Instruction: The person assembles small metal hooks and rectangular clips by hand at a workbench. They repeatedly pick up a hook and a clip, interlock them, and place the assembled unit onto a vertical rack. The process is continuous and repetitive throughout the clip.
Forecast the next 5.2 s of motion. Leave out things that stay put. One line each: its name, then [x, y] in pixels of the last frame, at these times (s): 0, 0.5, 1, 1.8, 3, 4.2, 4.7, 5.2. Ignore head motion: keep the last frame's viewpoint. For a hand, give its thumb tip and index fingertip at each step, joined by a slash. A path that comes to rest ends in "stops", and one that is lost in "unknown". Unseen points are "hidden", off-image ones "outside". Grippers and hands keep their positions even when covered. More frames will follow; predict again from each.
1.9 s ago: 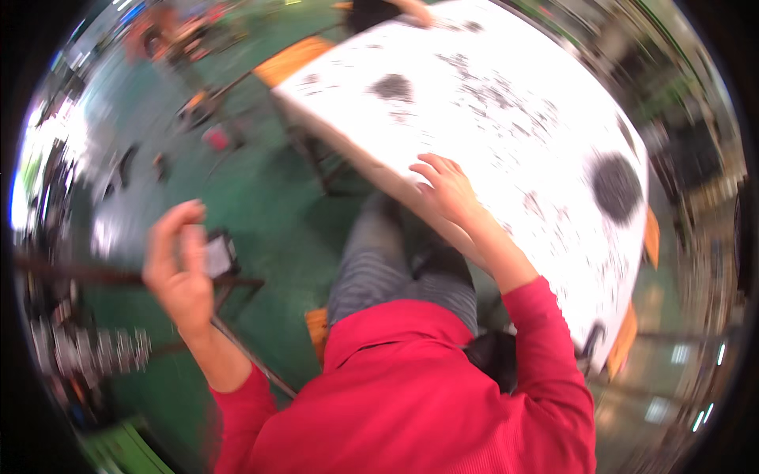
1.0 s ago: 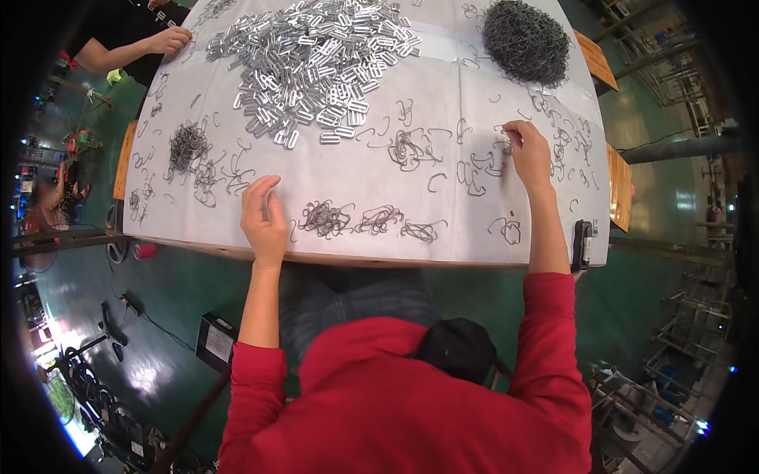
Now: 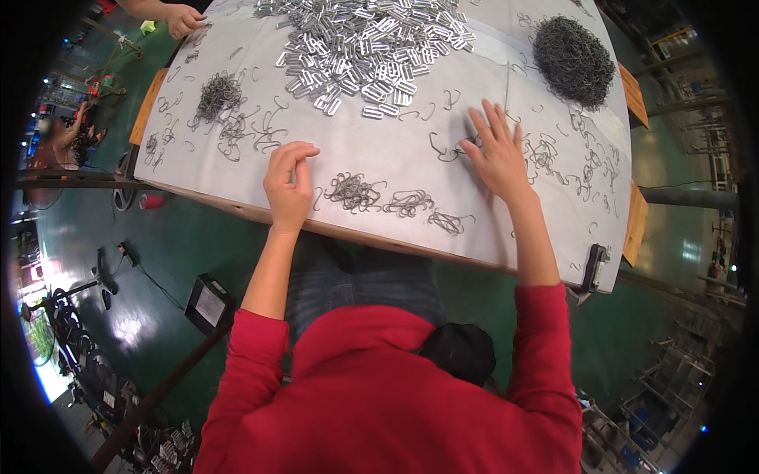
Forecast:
silver slotted clip starting a hook-and-clip chain: [372, 114] [372, 114] [342, 126] [297, 146] [289, 147] [260, 125] stops
left hand: [301, 160]/[313, 152] [303, 158]/[314, 150] [383, 117]/[386, 106] [297, 153]/[294, 143] [279, 149]/[283, 143] [248, 129]/[251, 122] stops
right hand: [462, 143]/[472, 111] [473, 168]/[477, 136] [468, 144]/[466, 136] [476, 134]/[476, 128] [391, 190]/[387, 175] [377, 202]/[373, 181] [438, 162]/[437, 156] [481, 160]/[487, 160]

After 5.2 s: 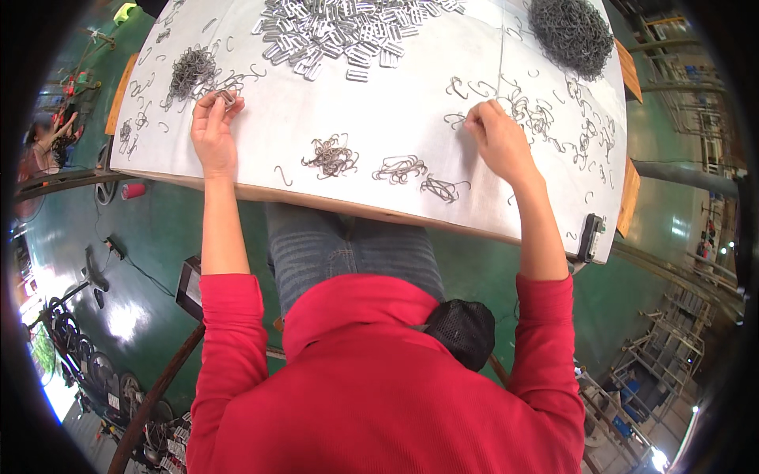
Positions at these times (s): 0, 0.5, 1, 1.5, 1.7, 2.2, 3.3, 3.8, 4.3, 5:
silver slotted clip starting a hook-and-clip chain: [228, 100] [228, 98] [230, 97] [228, 99] [229, 97] [226, 101] [369, 128] [400, 116] [387, 114] [329, 95]
silver slotted clip: [357, 75] [357, 75] [357, 75] [357, 75] [357, 75] [357, 75] [357, 75] [371, 77] [389, 81] [326, 71]
small wire hook: hidden hidden hidden hidden hidden [522, 109] [374, 123] [409, 107] [393, 101] hidden
left hand: [218, 101]/[220, 93] [220, 101]/[222, 93] [219, 101]/[221, 93] [217, 102]/[220, 94] [217, 101]/[221, 93] [217, 103]/[220, 95] [363, 135]/[360, 129] [360, 78]/[357, 67] [381, 84]/[381, 82] [321, 75]/[316, 71]
right hand: [469, 123]/[475, 123] [357, 164]/[361, 153] [502, 92]/[501, 88] [480, 125]/[478, 124] [476, 96]/[474, 92] [525, 110]/[526, 109] [382, 111]/[398, 108] [418, 113]/[435, 113] [399, 111]/[414, 111] [473, 89]/[477, 87]

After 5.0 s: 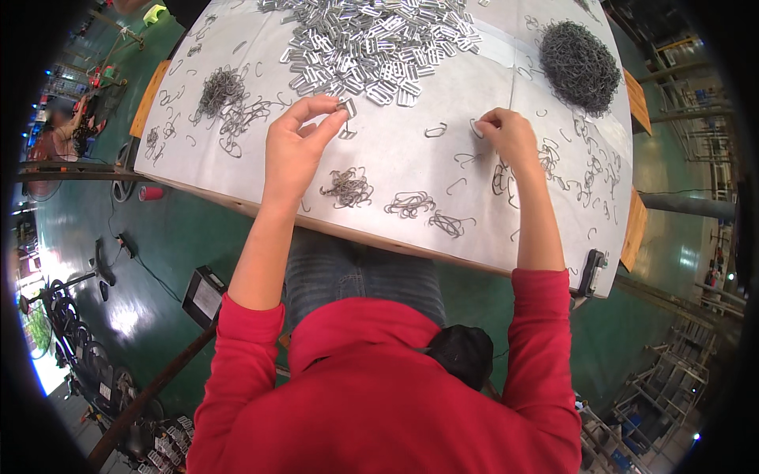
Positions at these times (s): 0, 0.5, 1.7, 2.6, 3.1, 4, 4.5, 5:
silver slotted clip starting a hook-and-clip chain: [347, 132] [380, 151] [395, 142] [374, 141] [354, 116] [367, 134] [393, 105] [373, 162]
silver slotted clip: [346, 109] [391, 128] hidden hidden hidden hidden hidden hidden
silver slotted clip: hidden hidden [335, 105] [392, 99] [366, 82] [388, 100] [398, 101] hidden
small wire hook: [476, 127] [428, 123] [419, 124] [393, 114] hidden hidden hidden hidden
small wire hook: hidden hidden hidden hidden [478, 141] [433, 96] [400, 91] [412, 118]
left hand: [341, 113]/[338, 107] [384, 137]/[382, 132] [340, 97]/[334, 94] [382, 98]/[385, 96] [360, 81]/[358, 78] [378, 108]/[377, 102] [380, 113]/[383, 99] [333, 97]/[326, 93]
right hand: [482, 128]/[486, 125] [436, 125]/[436, 126] [419, 131]/[415, 127] [389, 128]/[391, 121] [482, 144]/[483, 140] [435, 109]/[442, 100] [409, 80]/[422, 69] [412, 147]/[439, 136]

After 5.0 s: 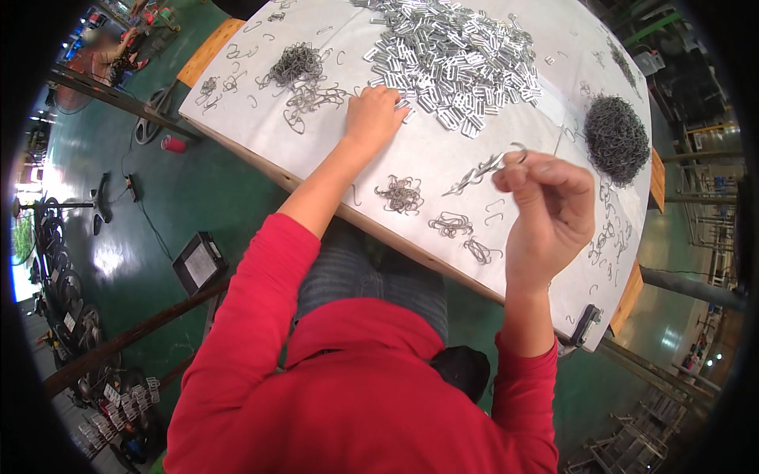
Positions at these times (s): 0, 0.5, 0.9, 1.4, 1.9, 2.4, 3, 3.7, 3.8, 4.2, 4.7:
silver slotted clip starting a hook-and-clip chain: [474, 175] [361, 257] [334, 256] [332, 267] [329, 257] [356, 243] [369, 249] [375, 251] [376, 251] [371, 255] [373, 249]
silver slotted clip: [406, 115] [359, 133] [323, 241] [322, 251] [329, 246] hidden hidden hidden hidden hidden hidden
small wire hook: hidden hidden hidden hidden hidden hidden hidden hidden hidden [502, 182] [384, 241]
left hand: [403, 106]/[396, 100] [355, 142]/[355, 135] [316, 250]/[315, 243] [317, 261]/[317, 253] [318, 257]/[314, 249] [342, 246]/[341, 239] [352, 255]/[353, 247] [360, 257]/[361, 250] stops
right hand: [508, 173]/[532, 171] [371, 260]/[377, 258] [345, 260]/[349, 258] [339, 265]/[341, 267] [371, 245]/[379, 235] [537, 207]/[539, 207] [570, 180]/[570, 177] [512, 189]/[517, 189] [508, 186]/[511, 186] [508, 184]/[513, 182] [393, 243]/[399, 227]

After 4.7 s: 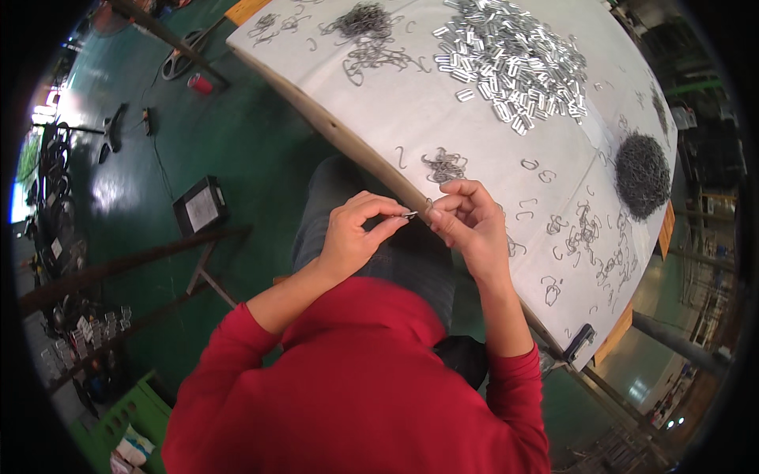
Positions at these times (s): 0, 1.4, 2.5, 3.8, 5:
silver slotted clip starting a hook-and-clip chain: [409, 214] [402, 226] [396, 207] [402, 212] [398, 214]
silver slotted clip: [465, 95] [434, 149] [403, 207] hidden hidden
left hand: [398, 222]/[400, 214] [423, 149]/[424, 144] [384, 213]/[384, 202] [390, 219]/[393, 209] [385, 219]/[388, 210]
right hand: [435, 210]/[443, 196] [402, 236]/[411, 225] [401, 223]/[415, 210] [523, 175]/[525, 175] [529, 160]/[530, 157]

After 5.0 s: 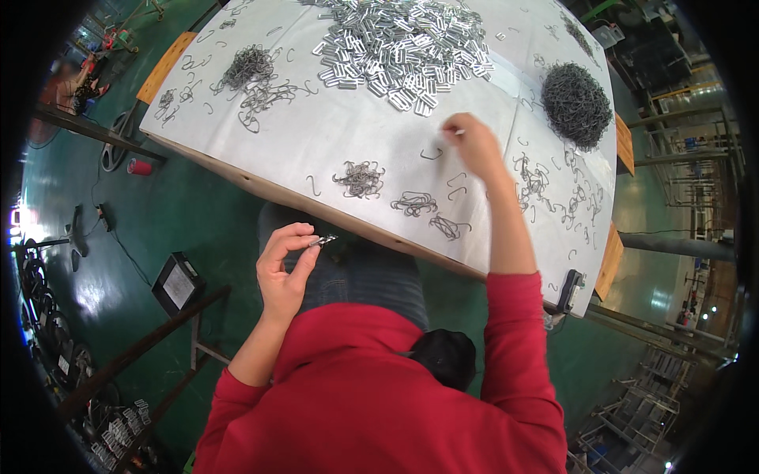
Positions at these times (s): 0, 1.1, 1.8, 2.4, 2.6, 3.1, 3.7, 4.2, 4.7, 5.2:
silver slotted clip starting a hook-and-clip chain: [324, 241] [337, 246] [343, 243] [339, 246] [336, 244] [341, 242] [341, 252] [337, 257] [342, 243] [343, 246]
silver slotted clip: hidden hidden hidden hidden hidden hidden hidden hidden [343, 98] [339, 232]
small wire hook: hidden hidden hidden hidden [456, 132] [408, 192] [346, 248] hidden hidden hidden
left hand: [314, 249]/[313, 240] [320, 256]/[321, 248] [329, 251]/[329, 243] [327, 256]/[326, 247] [327, 252]/[327, 244] [336, 251]/[332, 242] [336, 259]/[333, 251] [318, 137]/[318, 129] [339, 102]/[340, 94] [335, 237]/[331, 231]
right hand: [446, 137]/[448, 133] [405, 167]/[409, 162] [490, 166]/[497, 149] [473, 130]/[479, 133] [461, 132]/[467, 134] [410, 193]/[413, 180] [349, 240]/[355, 223] [348, 267]/[358, 253] [341, 261]/[350, 249] [346, 253]/[357, 240]

